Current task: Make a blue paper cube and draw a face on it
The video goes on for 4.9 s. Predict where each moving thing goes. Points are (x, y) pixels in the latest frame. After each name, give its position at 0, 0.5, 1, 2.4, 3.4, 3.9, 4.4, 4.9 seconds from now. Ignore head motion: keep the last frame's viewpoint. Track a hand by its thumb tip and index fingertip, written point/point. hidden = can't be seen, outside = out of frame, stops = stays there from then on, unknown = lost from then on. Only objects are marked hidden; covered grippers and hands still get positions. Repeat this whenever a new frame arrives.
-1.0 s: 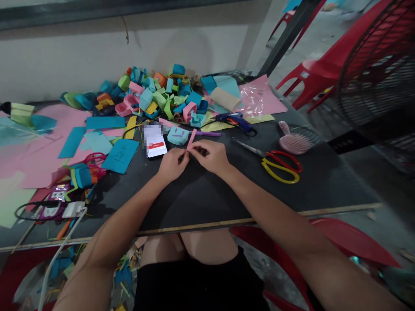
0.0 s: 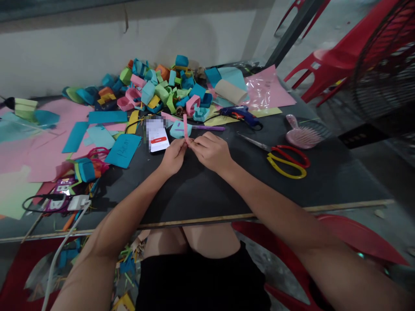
pink paper strip: (185, 128) (185, 130) (187, 129) (189, 145) (189, 141) stops
left hand: (188, 143)/(192, 147) (188, 145)/(194, 145) (190, 143)/(193, 151) (189, 143)/(194, 151) (188, 144)/(194, 143) (190, 145)/(193, 137) (187, 143)/(192, 136) (189, 145)/(193, 139)
right hand: (191, 145)/(185, 144) (191, 148)/(185, 144) (193, 142)/(190, 133) (191, 145)/(187, 148) (191, 143)/(187, 145) (193, 139)/(190, 142) (191, 142)/(189, 144) (192, 137)/(191, 139)

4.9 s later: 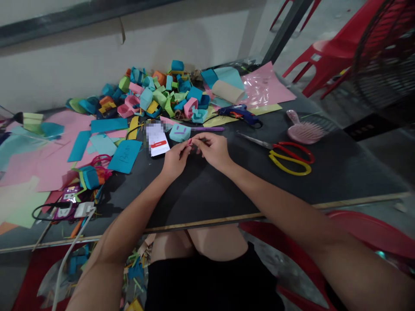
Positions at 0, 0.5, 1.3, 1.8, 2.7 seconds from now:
left hand: (189, 148)/(193, 142) (191, 147)/(192, 151) (187, 149)/(189, 155) (184, 151)/(187, 150) (187, 152)/(181, 156)
right hand: (192, 140)/(190, 142) (190, 142)/(190, 144) (190, 146)/(191, 149) (192, 145)/(191, 150) (187, 151)/(186, 148)

